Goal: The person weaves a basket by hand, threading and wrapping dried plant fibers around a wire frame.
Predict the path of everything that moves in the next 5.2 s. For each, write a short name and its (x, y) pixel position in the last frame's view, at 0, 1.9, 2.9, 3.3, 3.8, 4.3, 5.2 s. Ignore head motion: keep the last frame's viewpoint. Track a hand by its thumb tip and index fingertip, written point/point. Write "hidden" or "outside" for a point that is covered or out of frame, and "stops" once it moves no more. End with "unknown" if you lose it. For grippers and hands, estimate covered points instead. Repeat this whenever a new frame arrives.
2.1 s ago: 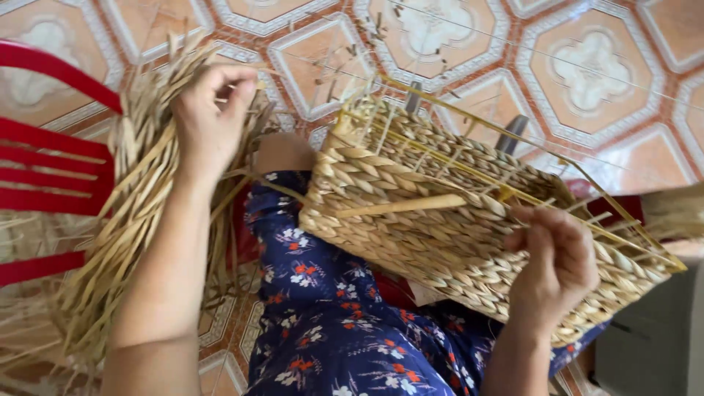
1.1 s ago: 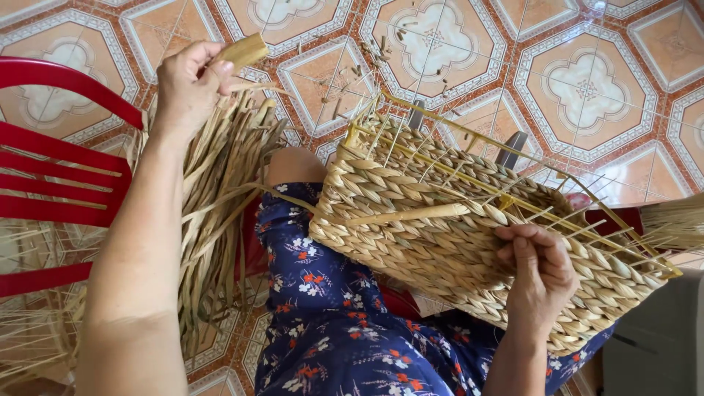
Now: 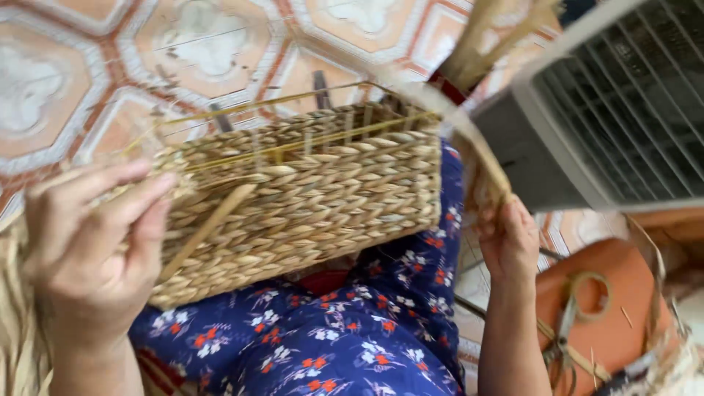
woven basket on yellow wire frame: (303, 198) (303, 198) (303, 198) (303, 198) (303, 198) (303, 198) (282, 192)
pale dried fiber strand: hidden hidden (8, 358) (50, 347) outside (221, 351) (94, 273)
left hand: (168, 200)/(164, 184) (13, 284)/(11, 277) (18, 337)/(25, 334) (14, 389)/(8, 377) (226, 341)/(219, 333) (203, 292)/(191, 262) (210, 210)/(193, 200)
right hand: (513, 204)/(495, 196) (435, 257)/(431, 249) (351, 280)/(341, 267) (273, 323)/(256, 308) (220, 339)/(210, 312) (266, 288)/(263, 300) (249, 189)/(247, 182)

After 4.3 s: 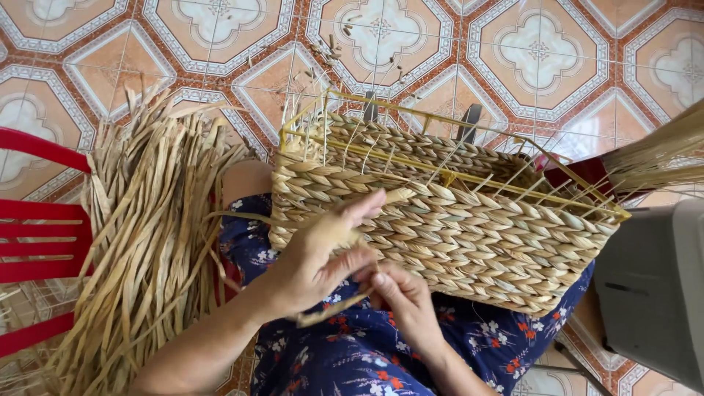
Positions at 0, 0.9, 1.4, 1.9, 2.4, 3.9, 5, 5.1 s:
pale dried fiber strand: (333, 308) (290, 187) (293, 190) (297, 191) (281, 196) (341, 159) (346, 167) (347, 161)
tan dried weaving strand: (394, 196) (394, 196) (394, 196) (394, 196) (281, 206) (381, 194) hidden hidden
left hand: (373, 258)/(380, 228) (412, 194)/(408, 179) (416, 201)/(419, 180) (418, 188)/(408, 181) (369, 196)/(394, 172) (389, 203)/(372, 189) (342, 173)/(332, 159) (344, 181)/(328, 161)
right hand: (377, 276)/(364, 283) (430, 190)/(436, 185) (430, 212)/(440, 211) (425, 212)/(432, 208) (438, 176)/(443, 168) (409, 175)/(410, 169) (375, 184)/(377, 164) (381, 179)/(383, 164)

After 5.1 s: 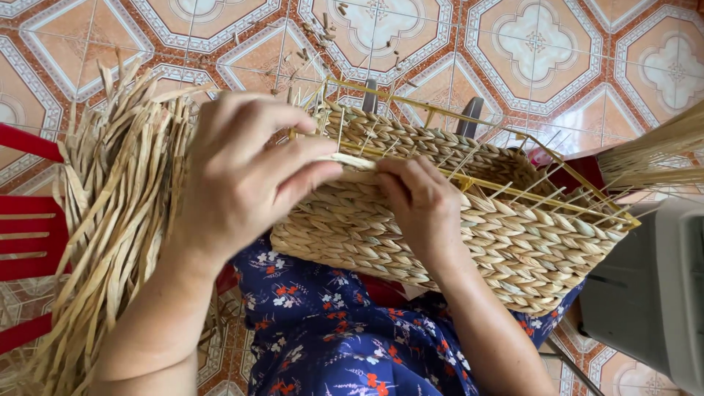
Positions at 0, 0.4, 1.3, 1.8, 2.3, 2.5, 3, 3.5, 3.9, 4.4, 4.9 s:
woven basket on yellow wire frame: (448, 206) (446, 206) (448, 207) (444, 205) (443, 208) (446, 208) (446, 208) (440, 208) (435, 209) stops
pale dried fiber strand: (347, 161) (334, 96) (337, 166) (281, 156) (303, 170) (312, 175) (332, 186) (328, 178) (250, 130) (312, 114) (300, 162)
tan dried weaving strand: hidden (252, 198) (337, 203) (348, 181) (289, 88) (266, 105) (239, 135) (245, 147) (272, 163) (294, 173) (314, 183)
left hand: (345, 184)/(329, 162) (379, 162)/(376, 149) (317, 166)/(315, 157) (321, 185)/(336, 165) (353, 185)/(345, 173) (366, 168)/(362, 162) (324, 171)/(314, 153) (312, 183)/(307, 171) (277, 220)/(260, 187) (339, 153)/(336, 148) (301, 166)/(280, 151)
right hand: (380, 178)/(383, 163) (397, 171)/(400, 162) (383, 172)/(378, 166) (399, 174)/(399, 162) (378, 171)/(378, 161) (387, 169)/(388, 164) (358, 175)/(357, 163) (372, 168)/(372, 160) (338, 165)/(340, 156) (355, 161)/(354, 150) (340, 167)/(336, 157)

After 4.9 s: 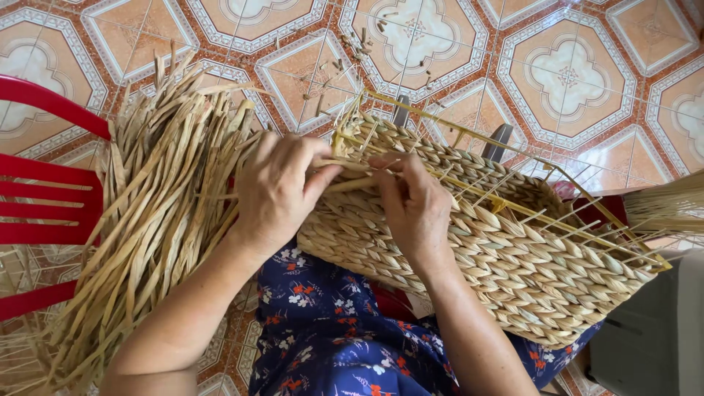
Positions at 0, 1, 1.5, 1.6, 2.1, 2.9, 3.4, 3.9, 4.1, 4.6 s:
pale dried fiber strand: (341, 163) (312, 155) (312, 155) (312, 155) (310, 150) (307, 143) hidden hidden hidden hidden
long tapered dried fiber strand: hidden (181, 185) (149, 155) (128, 136) (222, 183) (219, 192) (288, 186) (220, 205) (291, 230) (291, 222)
tan dried weaving strand: (350, 185) (314, 186) (314, 186) (340, 179) hidden hidden (322, 154) (377, 55) (327, 77) (257, 134)
left hand: (341, 167)/(325, 150) (204, 149)/(198, 150) unknown
right hand: (380, 172)/(378, 162) (453, 232)/(447, 219) (406, 193)/(407, 166) (391, 177)/(398, 146) (395, 192)/(405, 189) (389, 152)/(396, 150) (351, 172)/(358, 150) (376, 160)/(380, 144) (378, 159)/(381, 146) (358, 164)/(360, 153)

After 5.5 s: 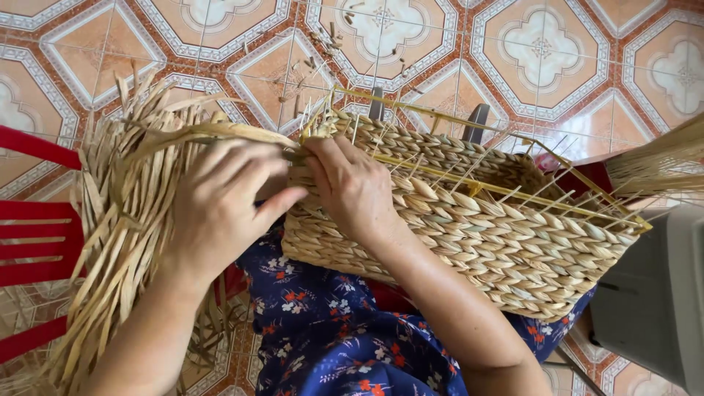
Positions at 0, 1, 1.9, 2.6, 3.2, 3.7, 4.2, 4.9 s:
woven basket on yellow wire frame: (453, 211) (455, 214) (452, 212) (454, 219) (449, 222) (446, 222) (442, 220) (454, 216)
long tapered dried fiber strand: (220, 131) (246, 182) (272, 236) (363, 197) (242, 149) (211, 133) (211, 133) hidden
tan dried weaving strand: hidden (264, 196) hidden (274, 204) (274, 204) (274, 204) (276, 168) hidden
left hand: (301, 190)/(277, 169) (303, 145)/(314, 137) (260, 131)/(270, 144) (266, 132)/(263, 120) (186, 119)/(198, 128) (234, 161)/(238, 170) (290, 178)/(286, 155) (292, 139)/(297, 140)
right hand: (310, 156)/(314, 144) (318, 181)/(319, 157) (461, 236)/(452, 232) (453, 244)/(446, 239) (449, 244)/(441, 239) (367, 210)/(364, 173) (317, 151)/(296, 116) (302, 149)/(306, 136)

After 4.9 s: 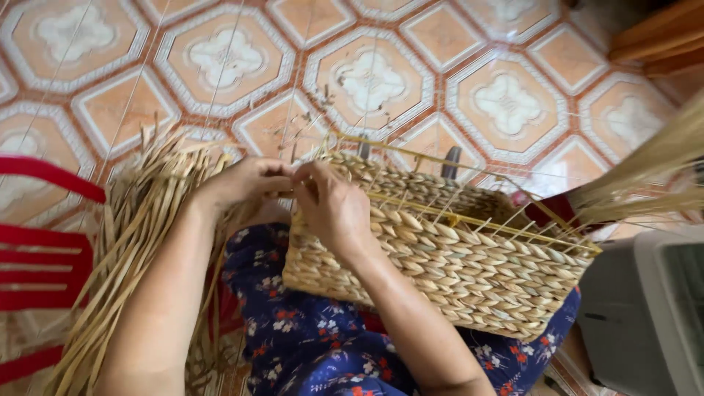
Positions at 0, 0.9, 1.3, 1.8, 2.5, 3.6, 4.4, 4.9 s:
woven basket on yellow wire frame: (438, 242) (397, 266) (396, 269) (396, 247) (409, 248) stops
long tapered dried fiber strand: hidden (490, 313) (476, 331) (454, 324) (423, 348) (466, 330) (372, 296) (432, 350)
tan dried weaving strand: hidden (445, 280) (438, 305) (435, 296) (470, 329) (399, 275) (450, 332) (309, 310)
left hand: (291, 179)/(295, 180) (315, 258)/(312, 199) (318, 261)/(304, 202) (368, 284)/(362, 257) (463, 340)/(472, 340) (439, 307)/(449, 290) (427, 318)/(449, 356) (499, 316)/(500, 300)
right hand: (300, 187)/(304, 175) (529, 277)/(520, 267) (523, 301)/(512, 290) (500, 303)/(511, 289) (505, 310)/(511, 297) (520, 305)/(519, 300) (498, 317)/(509, 304) (523, 321)/(523, 313)

